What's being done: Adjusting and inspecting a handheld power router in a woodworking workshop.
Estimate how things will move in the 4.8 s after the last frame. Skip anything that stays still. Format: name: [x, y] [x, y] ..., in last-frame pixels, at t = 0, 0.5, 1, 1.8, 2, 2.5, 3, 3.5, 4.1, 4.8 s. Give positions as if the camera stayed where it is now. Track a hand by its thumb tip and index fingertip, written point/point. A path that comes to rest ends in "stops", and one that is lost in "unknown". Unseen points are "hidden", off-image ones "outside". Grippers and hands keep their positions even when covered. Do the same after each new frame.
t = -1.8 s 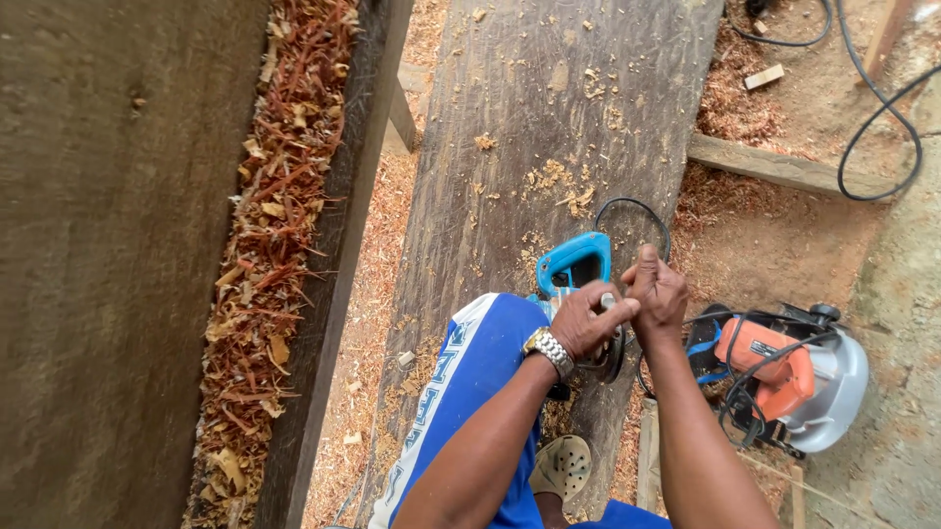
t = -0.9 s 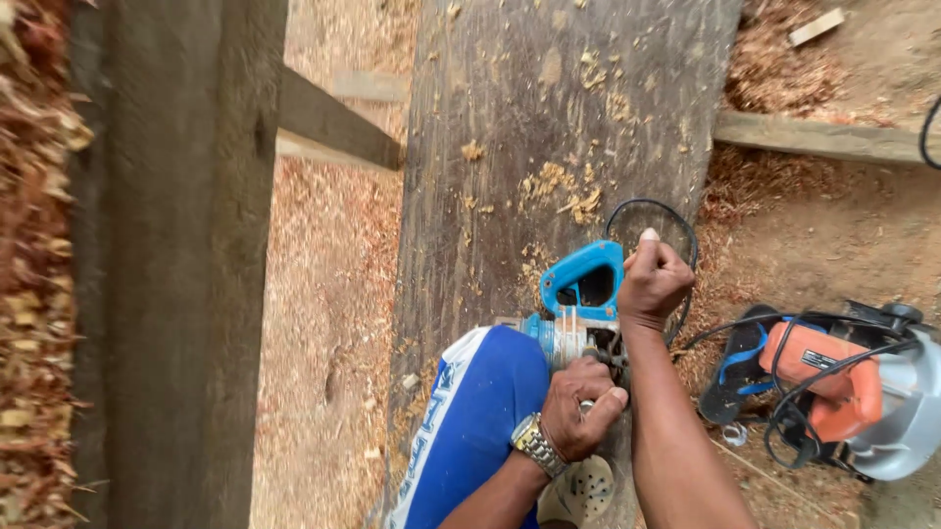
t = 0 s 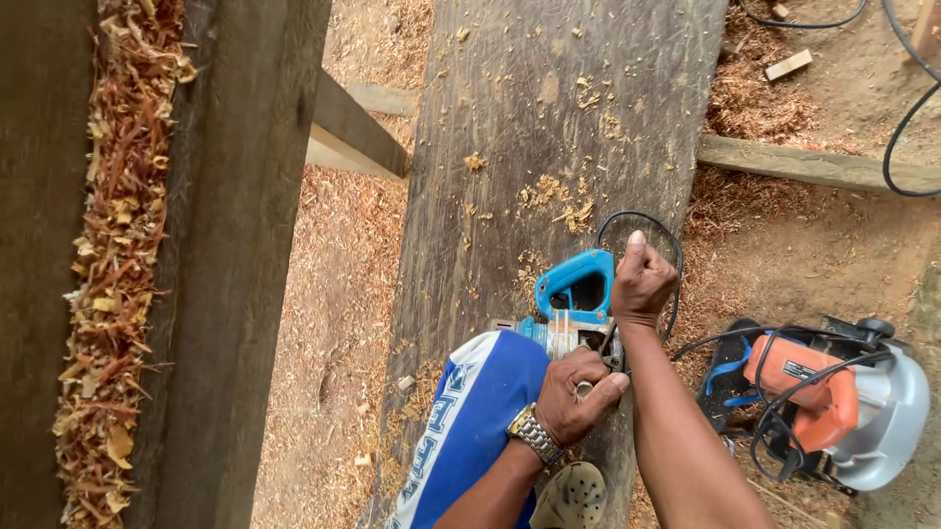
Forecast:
metal wrench: [609, 336] [606, 327] [605, 324] [744, 450] [662, 465] [594, 465] [620, 477] stops
yellow-handled locking pliers: [584, 385] [582, 371] [583, 383] [566, 391] [562, 393] [564, 430] [569, 427] [564, 412] [567, 409] [561, 424]
left hand: [623, 380]/[604, 394] [615, 358]/[597, 381] [617, 375]/[598, 395] [578, 368]/[589, 371] [565, 426]/[565, 411] [569, 424]/[568, 438] [589, 434]/[572, 444] [581, 435]/[572, 440] [577, 432]/[562, 434] [564, 458]/[555, 440]
right hand: [642, 231]/[628, 265] [630, 225]/[622, 247] [628, 221]/[619, 245] [853, 448]/[812, 444] [739, 487]/[719, 477] [592, 491]/[591, 500] [601, 458]/[572, 462] [573, 444]/[564, 455] [586, 427]/[568, 457] [586, 465]/[540, 465]

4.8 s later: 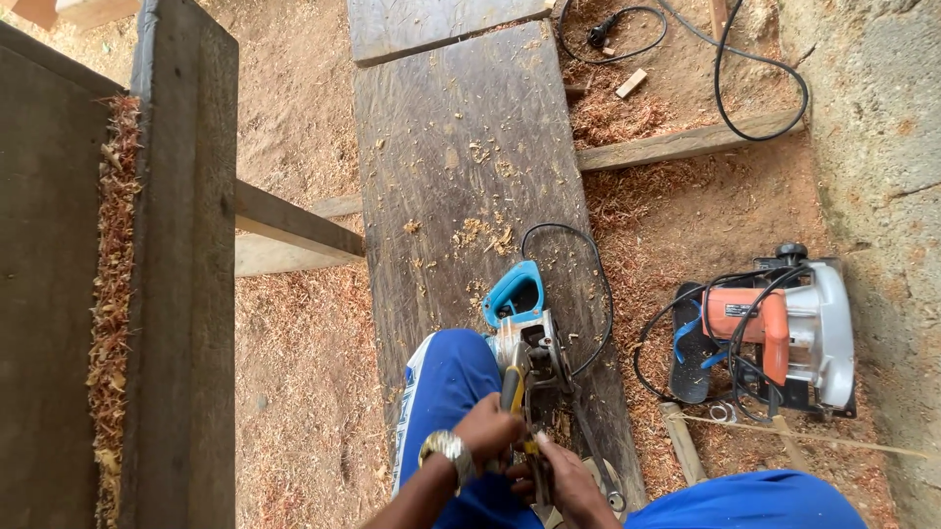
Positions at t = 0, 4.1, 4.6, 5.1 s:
yellow-handled locking pliers: [516, 400] hidden hidden outside

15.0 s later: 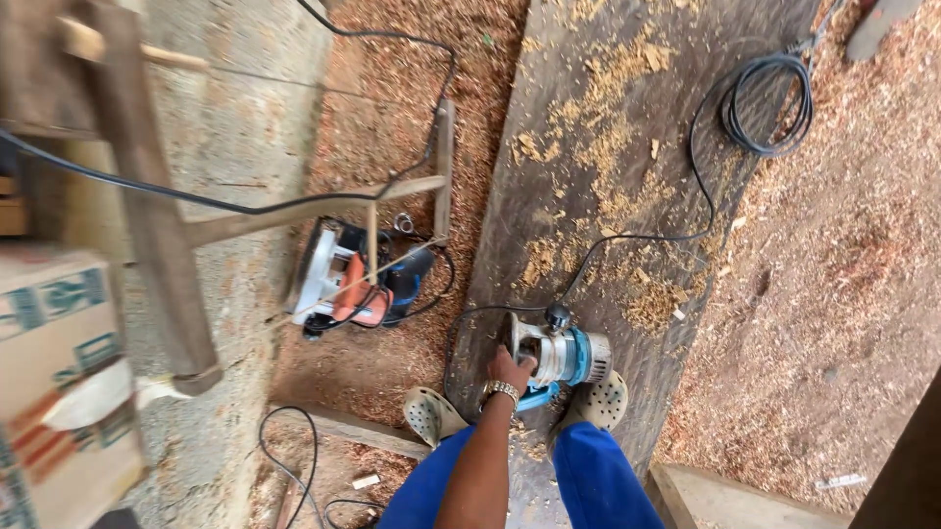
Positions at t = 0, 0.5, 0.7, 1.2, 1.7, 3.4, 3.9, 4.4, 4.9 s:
blue and silver power router: [559, 357] [553, 367] [540, 411] outside hidden hidden hidden hidden hidden
left hand: [538, 361]/[504, 343] [510, 381]/[494, 376] [480, 433]/[467, 428] outside unknown

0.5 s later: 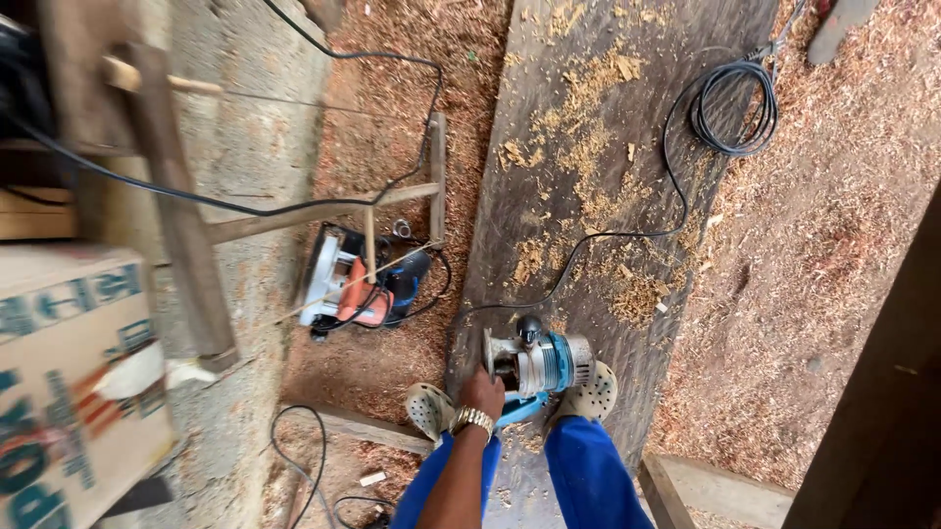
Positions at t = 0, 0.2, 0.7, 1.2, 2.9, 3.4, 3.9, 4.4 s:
blue and silver power router: [540, 364] [521, 401] outside hidden hidden outside hidden outside
left hand: [499, 378]/[485, 374] [466, 421]/[454, 417] outside unknown

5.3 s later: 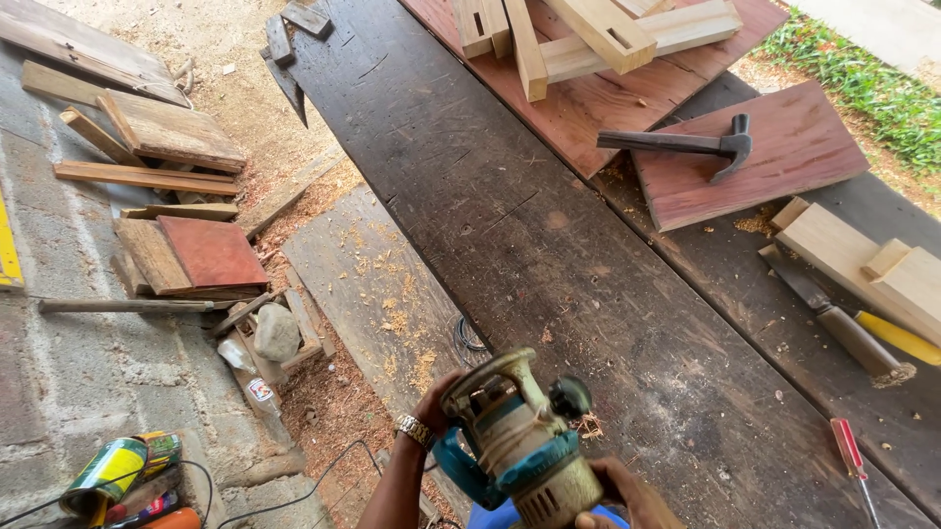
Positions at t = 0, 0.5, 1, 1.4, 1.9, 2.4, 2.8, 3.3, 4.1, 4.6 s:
blue and silver power router: [518, 444] [558, 449] [559, 422] [522, 394] [526, 390] [545, 383] [553, 383] [541, 376] [535, 386] [533, 385]
left hand: [456, 370]/[476, 376] [531, 386]/[555, 387] [520, 345]/[545, 356] [523, 309]/[512, 340] [548, 292]/[545, 331] [574, 287]/[563, 322] [512, 383]/[494, 383] [525, 393]/[536, 381] [511, 442]/[501, 387] [508, 433]/[507, 393]

